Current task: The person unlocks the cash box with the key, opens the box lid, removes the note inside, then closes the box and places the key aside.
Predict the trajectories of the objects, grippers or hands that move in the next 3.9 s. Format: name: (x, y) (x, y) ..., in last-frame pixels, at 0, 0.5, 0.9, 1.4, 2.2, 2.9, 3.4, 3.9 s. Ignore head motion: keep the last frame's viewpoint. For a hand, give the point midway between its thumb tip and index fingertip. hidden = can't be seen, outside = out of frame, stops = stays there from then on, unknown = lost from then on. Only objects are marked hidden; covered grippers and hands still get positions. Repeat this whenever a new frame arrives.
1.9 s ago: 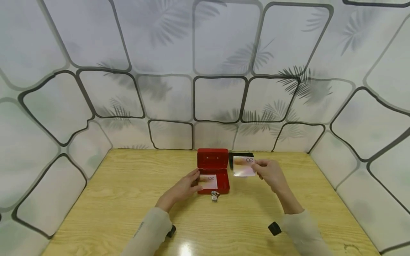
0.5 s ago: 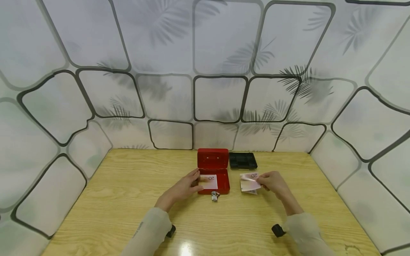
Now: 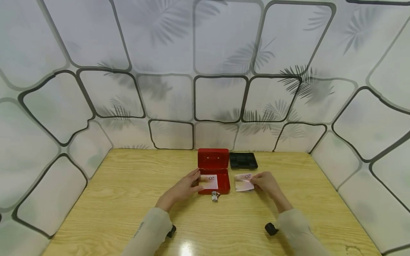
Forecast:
right hand: (251, 183) (250, 183) (249, 182) (249, 182) (252, 174) (235, 172) (220, 175) (216, 182)

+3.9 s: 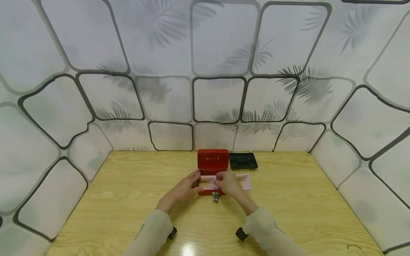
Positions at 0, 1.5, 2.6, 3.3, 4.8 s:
folded pink-orange 20 banknote: (208, 183) (208, 181) (209, 175) (215, 170) (265, 172)
right hand: (215, 183) (214, 177) (218, 178) (222, 169) (271, 174)

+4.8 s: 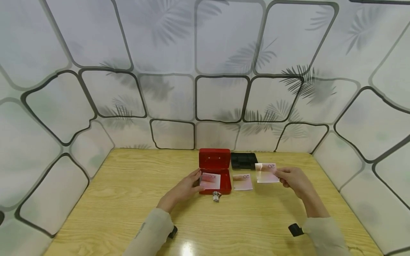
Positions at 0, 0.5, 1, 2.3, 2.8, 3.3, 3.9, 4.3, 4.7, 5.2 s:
folded pink-orange 20 banknote: (267, 173) (274, 175) (271, 178) (264, 182) stops
right hand: (273, 175) (280, 177) (278, 180) (272, 182) (271, 182) (271, 182) (268, 173) (248, 173) (235, 173) (224, 176)

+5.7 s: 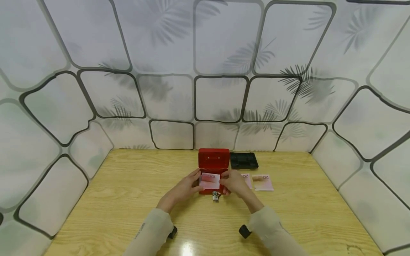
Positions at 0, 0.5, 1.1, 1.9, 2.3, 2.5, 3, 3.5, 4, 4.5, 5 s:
folded pink 100 banknote: (209, 181) (209, 181) (209, 181) (209, 180) (210, 176) (210, 175) (216, 171) (235, 167) (260, 171) (282, 174) (296, 176)
right hand: (219, 178) (217, 181) (216, 178) (217, 181) (218, 178) (218, 177) (223, 172) (241, 166) (271, 171) (292, 174) (305, 177)

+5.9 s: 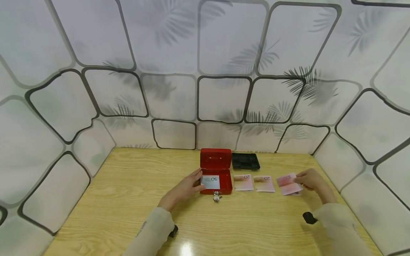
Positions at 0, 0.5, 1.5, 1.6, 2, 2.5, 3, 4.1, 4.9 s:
right hand: (295, 179) (293, 185) (292, 186) (292, 185) (288, 174) (267, 174) (244, 175) (217, 180) (216, 182)

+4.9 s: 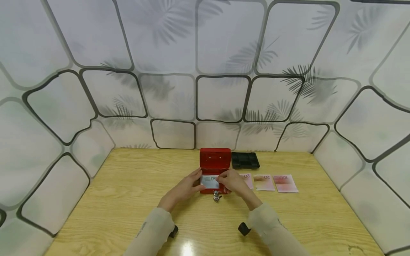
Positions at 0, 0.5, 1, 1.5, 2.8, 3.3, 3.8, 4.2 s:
folded green 50 banknote: (210, 181) (210, 181) (210, 182) (210, 181) (224, 167) (248, 172) (265, 186) (258, 197)
right hand: (216, 181) (216, 181) (217, 178) (217, 184) (233, 168) (257, 171) (274, 185) (267, 197)

